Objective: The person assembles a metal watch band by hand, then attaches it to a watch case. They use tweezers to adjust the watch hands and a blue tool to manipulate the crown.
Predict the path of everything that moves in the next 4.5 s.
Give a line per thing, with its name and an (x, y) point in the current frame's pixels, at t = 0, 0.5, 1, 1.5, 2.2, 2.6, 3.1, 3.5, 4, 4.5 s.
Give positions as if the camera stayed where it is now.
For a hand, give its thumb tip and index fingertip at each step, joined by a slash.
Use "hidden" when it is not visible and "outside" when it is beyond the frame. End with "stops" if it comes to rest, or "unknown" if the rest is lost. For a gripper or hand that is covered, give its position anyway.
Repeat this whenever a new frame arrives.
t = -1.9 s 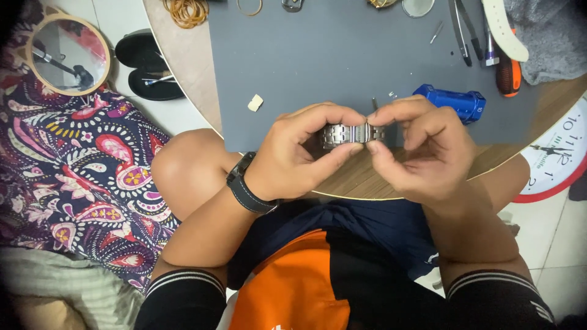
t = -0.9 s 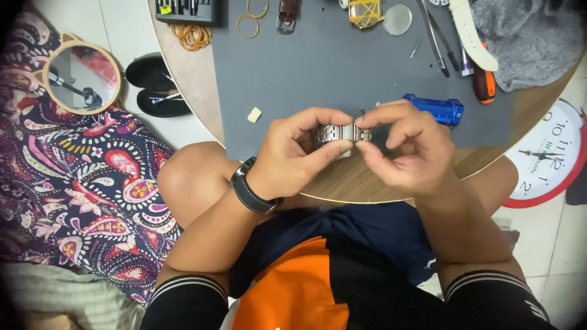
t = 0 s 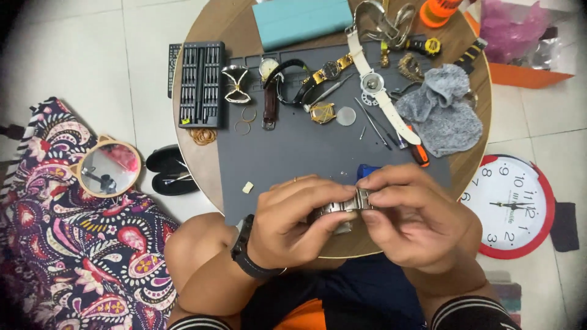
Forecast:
silver metal watch with black dial: (345, 205) (342, 200) (346, 201) (346, 212) (340, 199) (340, 190) (353, 179) (349, 179) (350, 172) (344, 171)
left hand: (348, 214)/(349, 193) (345, 207)/(348, 187) (345, 218)/(348, 171) (343, 223)/(345, 199) (339, 214)/(342, 188) (326, 207)/(328, 178) (318, 202)/(318, 171) (311, 167)/(325, 161) (310, 162)/(328, 161) (317, 164)/(332, 155)
right hand: (367, 215)/(373, 198) (362, 209)/(373, 198) (367, 221)/(380, 215) (363, 230)/(375, 222) (360, 212)/(372, 205) (360, 205)/(370, 199) (404, 188)/(440, 173) (398, 144)/(417, 120) (394, 135)/(406, 124) (383, 142)/(394, 129)

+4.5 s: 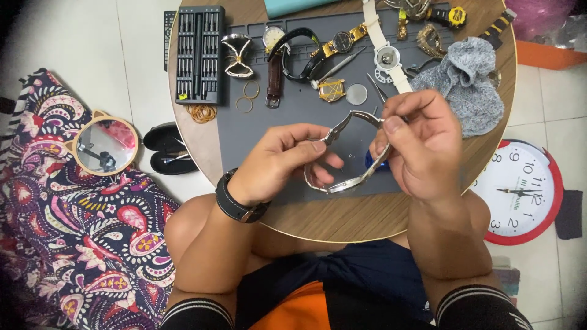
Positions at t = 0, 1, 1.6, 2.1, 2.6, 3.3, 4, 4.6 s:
silver metal watch with black dial: (349, 154) (312, 136) (320, 170) (331, 134) (335, 132) (337, 142) (335, 130) (336, 131)
left hand: (320, 147)/(336, 138) (285, 130)/(326, 113) (307, 147)/(338, 149) (306, 132)/(316, 106) (322, 135)/(334, 134) (324, 151)/(333, 146) (327, 139)/(329, 134) (325, 151)/(340, 125)
right hand: (390, 123)/(403, 109) (360, 183)/(359, 153) (330, 188)/(312, 180) (335, 152)/(340, 142) (336, 145)/(351, 134) (341, 157)/(352, 153) (347, 138)/(357, 124) (342, 143)/(349, 130)

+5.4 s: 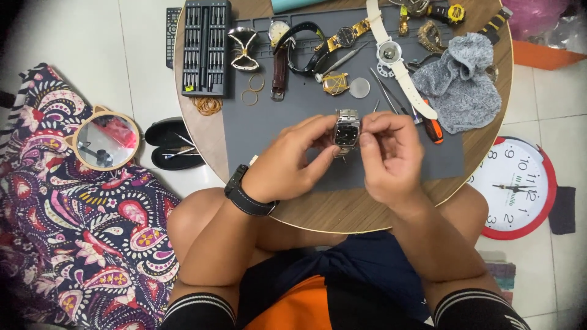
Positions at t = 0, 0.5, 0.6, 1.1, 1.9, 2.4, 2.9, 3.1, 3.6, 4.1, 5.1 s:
left hand: (333, 149)/(349, 124) (336, 155)/(345, 126) (337, 156)/(346, 127) (331, 159)/(343, 129) (332, 156)/(343, 127) (337, 152)/(345, 123) (348, 147)/(355, 117) (346, 144)/(353, 114) (351, 144)/(357, 119) (345, 147)/(353, 127) (338, 128)/(346, 117)
right hand: (364, 132)/(370, 128) (343, 153)/(357, 139) (345, 152)/(354, 137) (342, 161)/(372, 147) (344, 158)/(371, 148) (356, 154)/(397, 137) (355, 139)/(366, 148) (360, 133)/(360, 147) (362, 134)/(367, 135) (361, 131)/(362, 139) (360, 138)/(357, 154)

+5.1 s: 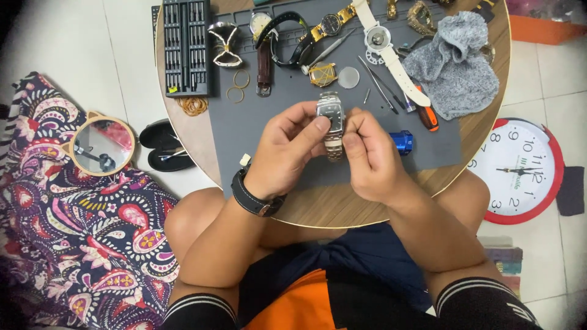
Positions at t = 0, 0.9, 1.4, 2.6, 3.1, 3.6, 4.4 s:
silver metal watch with black dial: (331, 121) (341, 125) (354, 119) (368, 111) (360, 108) (353, 112) (374, 106)
left hand: (324, 120)/(333, 108) (323, 124)/(331, 127) (332, 133)/(338, 138) (342, 142)/(346, 140) (342, 151)/(344, 132) (335, 133)/(328, 143) (308, 129)/(322, 97)
right hand: (346, 131)/(344, 148) (344, 141)/(353, 108) (362, 133)/(367, 102) (372, 127)/(386, 93) (361, 123)/(374, 96) (355, 123)/(365, 97) (371, 119)/(391, 92)

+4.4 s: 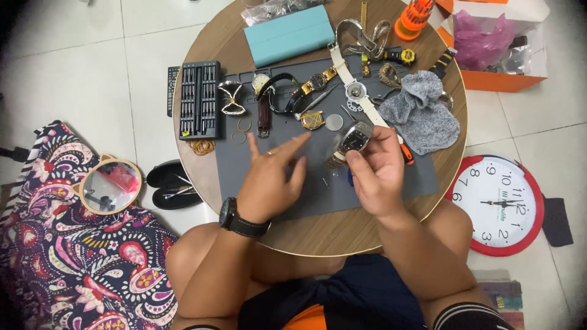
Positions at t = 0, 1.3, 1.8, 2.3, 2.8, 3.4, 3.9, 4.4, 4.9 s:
silver metal watch with black dial: (351, 144) (316, 150) (314, 153) (290, 167) (312, 168) (320, 177) (328, 178) stops
left hand: (299, 163)/(310, 137) (315, 155)/(320, 140) (312, 150)/(323, 152) (272, 129)/(292, 141) (287, 135)/(311, 140) (303, 145)/(331, 148) (313, 157)/(325, 155) (315, 163)/(333, 155) (308, 154)/(330, 153)
right hand: (349, 154)/(363, 132) (318, 172)/(311, 166) (321, 168)/(313, 173) (351, 140)/(342, 152) (342, 153)/(334, 137) (346, 194)/(348, 155) (339, 195)/(368, 148) (346, 181)/(361, 147) (348, 178)/(359, 149)

